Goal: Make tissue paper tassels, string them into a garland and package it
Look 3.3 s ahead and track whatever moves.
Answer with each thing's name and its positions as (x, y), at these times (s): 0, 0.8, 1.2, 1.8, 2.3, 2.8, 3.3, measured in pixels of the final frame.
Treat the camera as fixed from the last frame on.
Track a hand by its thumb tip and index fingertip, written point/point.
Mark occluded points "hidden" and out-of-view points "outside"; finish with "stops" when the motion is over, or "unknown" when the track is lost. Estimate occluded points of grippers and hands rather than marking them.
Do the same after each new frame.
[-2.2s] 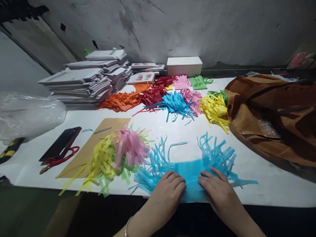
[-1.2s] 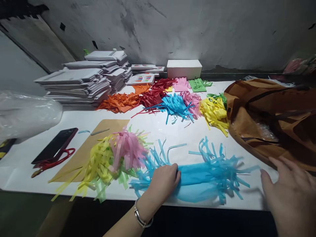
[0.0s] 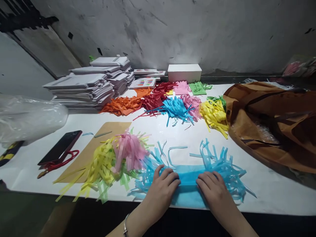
blue fringed tissue paper tassel: (188, 179) (183, 177) (186, 182) (191, 182) (187, 182) (193, 185) (196, 185)
left hand: (178, 182)/(182, 184) (175, 174)/(177, 174) (181, 182)/(181, 185) (179, 177)/(179, 179) (184, 180)/(184, 183) (184, 179)/(185, 183) (187, 183)/(186, 186)
right hand: (202, 184)/(195, 183) (191, 179)/(189, 184) (196, 183)/(191, 187) (206, 179)/(204, 181) (190, 182)/(188, 185) (210, 190)/(202, 190) (207, 183)/(202, 185)

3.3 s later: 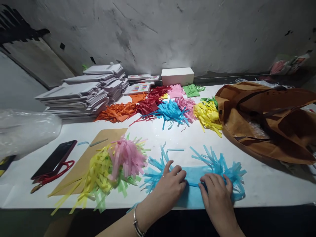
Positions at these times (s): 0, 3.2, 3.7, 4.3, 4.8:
blue fringed tissue paper tassel: (193, 185) hidden hidden (221, 198) (215, 216)
left hand: (185, 184)/(184, 187) (257, 146)/(253, 145) (273, 164)/(262, 163) (228, 193)/(229, 196) (219, 205)/(224, 208)

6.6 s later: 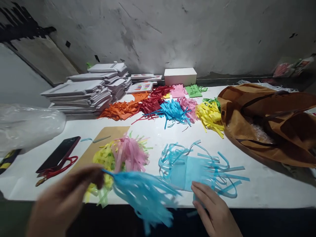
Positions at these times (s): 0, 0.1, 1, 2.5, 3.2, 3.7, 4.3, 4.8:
blue fringed tissue paper tassel: (141, 193) (122, 178) (114, 168) stops
blue fringed tissue paper sheet: (190, 173) (190, 173) (195, 181) (192, 179) (195, 180) (190, 180) (185, 179) (187, 185)
left hand: (97, 170)/(102, 165) (70, 157)/(81, 148) (183, 183)/(184, 167) (179, 174)/(177, 179) (187, 183)/(189, 177) (175, 176)/(176, 181) (176, 175)/(176, 175) (176, 183)/(181, 189)

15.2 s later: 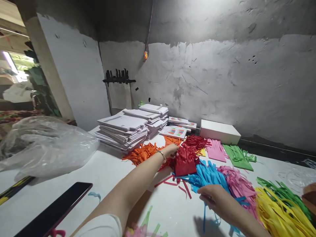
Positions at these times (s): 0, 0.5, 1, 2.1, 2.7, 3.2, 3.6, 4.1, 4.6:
right hand: (202, 195)/(197, 198) (174, 176)/(175, 171) (178, 170)/(180, 171) (182, 169)/(182, 170) (181, 169)/(180, 172) (186, 167)/(187, 171) (186, 168)/(188, 171) (189, 168)/(190, 171) (190, 178)/(186, 169)

